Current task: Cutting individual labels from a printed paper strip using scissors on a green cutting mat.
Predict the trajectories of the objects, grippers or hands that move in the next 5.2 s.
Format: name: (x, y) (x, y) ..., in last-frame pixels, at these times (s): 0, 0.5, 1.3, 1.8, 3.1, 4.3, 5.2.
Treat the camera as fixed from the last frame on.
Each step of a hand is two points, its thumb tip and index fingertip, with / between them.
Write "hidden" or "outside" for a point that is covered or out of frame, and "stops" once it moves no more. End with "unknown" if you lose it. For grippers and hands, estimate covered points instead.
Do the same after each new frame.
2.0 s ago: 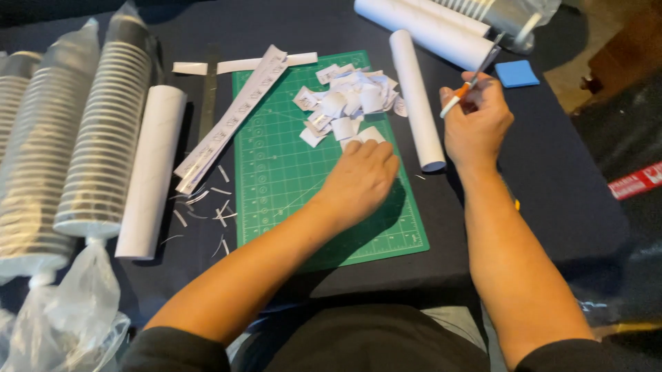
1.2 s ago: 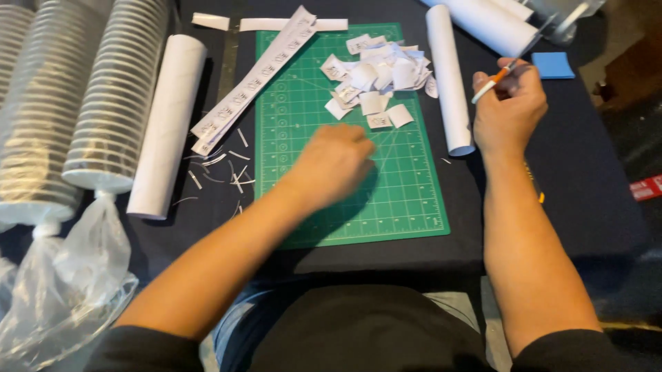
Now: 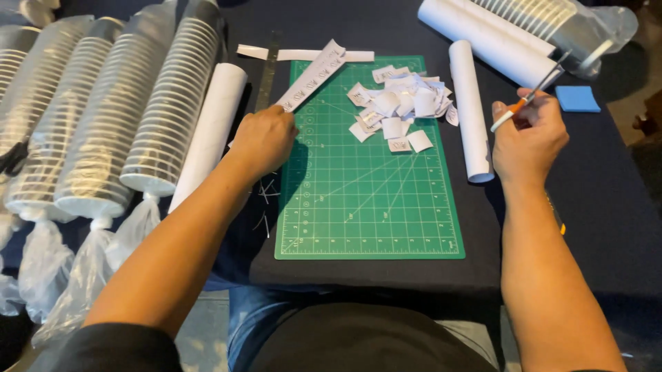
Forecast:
orange and white scissors: (525, 99) (521, 99) (463, 120) (465, 126) (433, 213) (422, 222) (421, 220)
printed label strip: (304, 85) (307, 78) (411, 178) (408, 155) (324, 181) stops
stack of printed label strips: (308, 88) (310, 77) (284, 104) stops
left hand: (293, 130)/(287, 130) (287, 103)/(284, 104) (387, 163)/(390, 164) (407, 133)/(405, 112) (406, 182)/(380, 180) (395, 169)/(375, 179) (394, 166)/(374, 183)
right hand: (500, 104)/(518, 95) (495, 108)/(512, 98) (432, 139)/(438, 121) (424, 133)/(446, 122) (414, 226)/(419, 216) (404, 234)/(405, 219) (403, 232)/(405, 220)

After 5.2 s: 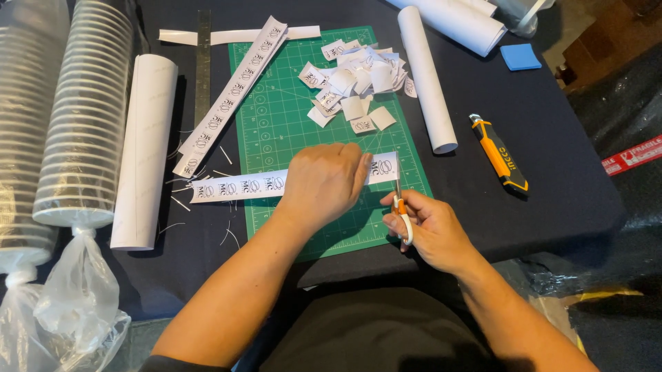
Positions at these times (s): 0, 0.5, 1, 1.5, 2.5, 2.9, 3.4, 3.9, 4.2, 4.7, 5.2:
orange and white scissors: (400, 203) (400, 202) (399, 203) (400, 205) (385, 208) (384, 204) (384, 205) (382, 205) (383, 204) (385, 206) (409, 181)
left hand: (368, 153)/(349, 173) (366, 152)/(350, 174) (366, 151)/(349, 174) (365, 154)/(348, 176) (354, 161)/(354, 172) (355, 162)/(355, 174) (354, 161)/(354, 176) (353, 160)/(353, 175) (354, 161)/(353, 176) (357, 163)/(357, 179) (363, 169)/(360, 182)
right hand: (384, 218)/(383, 205) (383, 218)/(384, 205) (385, 218)/(386, 206) (384, 220)/(386, 208) (372, 226)/(372, 210) (370, 220)/(370, 206) (370, 221)/(371, 207) (369, 221)/(371, 209) (368, 223)/(371, 211) (370, 221)/(373, 209) (383, 199)/(389, 182)

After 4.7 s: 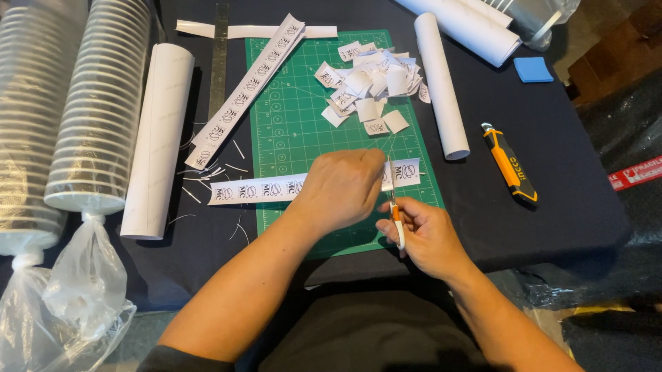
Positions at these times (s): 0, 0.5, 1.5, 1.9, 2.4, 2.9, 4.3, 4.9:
orange and white scissors: (395, 209) (421, 185) (397, 208) (398, 209) (398, 207) (397, 207) (452, 164) (399, 207)
printed label strip: (301, 186) (302, 185) (338, 175) (337, 175) (336, 175) (336, 175) (351, 176) (354, 172)
right hand: (379, 223)/(382, 211) (395, 201)/(400, 185) (384, 226)/(382, 206) (383, 223)/(380, 206) (383, 222)/(381, 207) (382, 222)/(381, 207) (420, 174)/(429, 158) (382, 227)/(380, 207)

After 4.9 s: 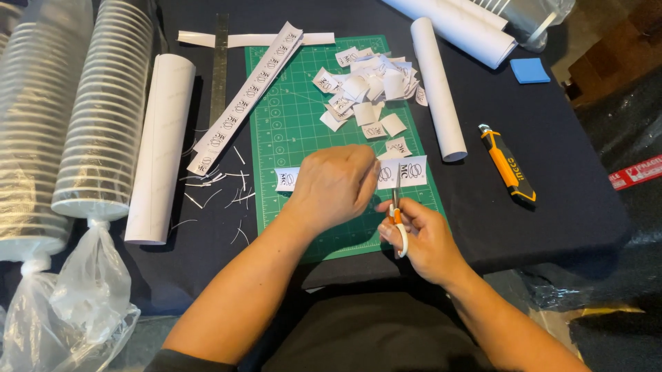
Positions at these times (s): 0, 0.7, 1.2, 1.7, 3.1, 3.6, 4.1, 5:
orange and white scissors: (397, 210) (396, 208) (396, 208) (419, 193) (393, 211) (393, 209) (392, 210) (413, 209)
printed label strip: (351, 176) (350, 177) (349, 177) (338, 181) (353, 176) (353, 175) (340, 176) (383, 170)
right hand: (380, 229)/(378, 210) (381, 224)/(380, 212) (381, 225)/(380, 211) (395, 204)/(398, 190) (378, 225)/(376, 208) (377, 225)/(378, 213) (376, 224)/(378, 214) (396, 220)/(394, 206)

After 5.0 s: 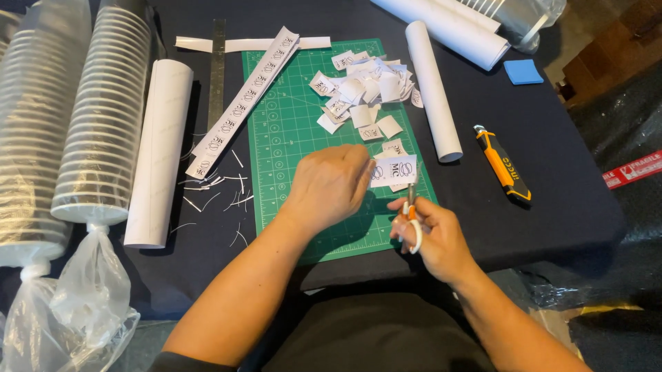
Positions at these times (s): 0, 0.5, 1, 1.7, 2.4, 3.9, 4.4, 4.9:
orange and white scissors: (411, 210) (394, 210) (394, 211) (393, 211) (398, 207) (390, 213) stops
right hand: (393, 222)/(391, 207) (379, 227)/(378, 213) (379, 226)/(378, 214) (378, 225)/(378, 217) (382, 221)/(383, 211) (377, 231)/(375, 219) stops

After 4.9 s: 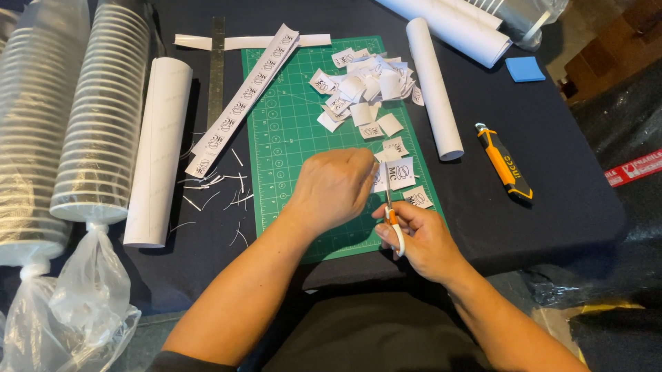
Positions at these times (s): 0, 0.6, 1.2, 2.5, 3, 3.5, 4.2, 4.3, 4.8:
orange and white scissors: (391, 211) (389, 212) (391, 212) (419, 195) (397, 200) stops
printed label strip: (379, 177) (377, 177) (379, 181) (387, 148) (391, 165) stops
left hand: (366, 162)/(361, 181) (366, 161)/(361, 180) (368, 165)/(361, 184) (372, 159)/(375, 150) (376, 174)/(381, 161) stops
right hand: (378, 228)/(376, 218) (375, 228)/(377, 218) (377, 230)/(378, 219) (403, 206)/(399, 192) (381, 216)/(378, 203) stops

